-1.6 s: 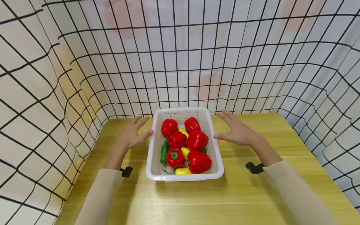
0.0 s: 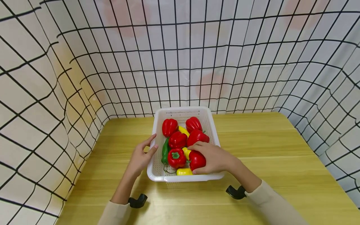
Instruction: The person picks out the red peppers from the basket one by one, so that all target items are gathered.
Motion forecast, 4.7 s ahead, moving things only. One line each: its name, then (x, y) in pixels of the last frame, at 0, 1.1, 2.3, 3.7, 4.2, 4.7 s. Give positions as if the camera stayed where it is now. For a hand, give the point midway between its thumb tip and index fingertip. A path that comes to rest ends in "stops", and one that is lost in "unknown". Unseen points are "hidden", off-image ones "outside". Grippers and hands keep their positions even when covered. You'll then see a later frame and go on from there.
red bell pepper: (198, 161) (195, 157) (222, 130) (228, 125) stops
right hand: (192, 160) (192, 156) (225, 127) (233, 121) (233, 121) (237, 120)

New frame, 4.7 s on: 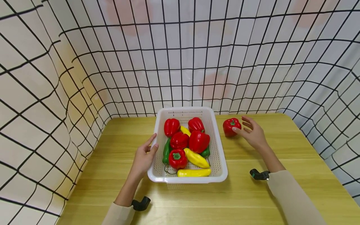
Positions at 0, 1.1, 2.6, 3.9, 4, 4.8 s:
red bell pepper: (178, 159) (178, 159) (178, 159) (180, 158) (181, 157) (191, 147)
right hand: (240, 121) (214, 129) (181, 154) (182, 156) (182, 156) (193, 148)

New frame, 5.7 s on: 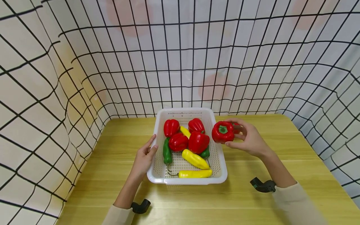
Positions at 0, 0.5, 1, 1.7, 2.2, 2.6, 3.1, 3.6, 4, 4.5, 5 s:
red bell pepper: (223, 132) (246, 125) (253, 126) (250, 128) (248, 128) stops
right hand: (227, 132) (249, 125) (257, 124) (254, 126) (252, 126) (256, 124) (253, 118) (231, 120) (214, 124) (201, 128) (197, 133)

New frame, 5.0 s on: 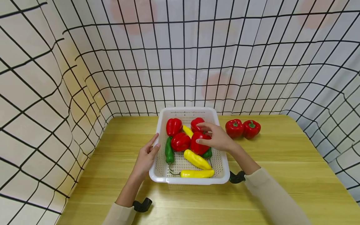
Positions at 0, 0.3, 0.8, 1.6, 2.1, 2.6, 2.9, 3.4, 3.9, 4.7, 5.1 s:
red bell pepper: (200, 142) (197, 147) (195, 150) (195, 150) (195, 148) (199, 141) (207, 136) (224, 132) (237, 135) (238, 142) (239, 142)
right hand: (200, 133) (198, 134) (196, 139) (193, 148) (195, 148) (200, 142) (209, 137) (228, 132) (241, 134) (242, 141) (243, 141)

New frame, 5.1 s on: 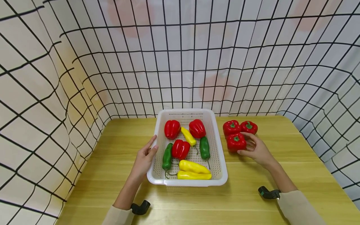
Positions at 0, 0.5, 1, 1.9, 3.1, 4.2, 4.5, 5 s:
red bell pepper: (181, 149) (181, 149) (181, 149) (181, 149) (179, 150) (184, 150) (186, 146) (195, 141)
right hand: (240, 141) (243, 137) (237, 128) (197, 134) (186, 150) (185, 150) (187, 144) (197, 140)

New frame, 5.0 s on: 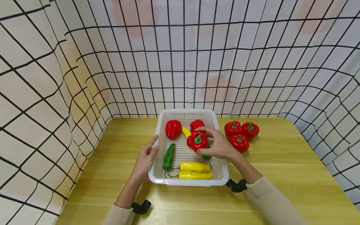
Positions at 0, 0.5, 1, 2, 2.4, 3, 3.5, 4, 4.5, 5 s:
red bell pepper: (197, 141) (210, 137) (228, 134) (258, 136) (262, 139) (258, 143) stops
right hand: (199, 140) (213, 136) (231, 133) (261, 133) (265, 136) (261, 140) (261, 142) (268, 125) (244, 116) (217, 111)

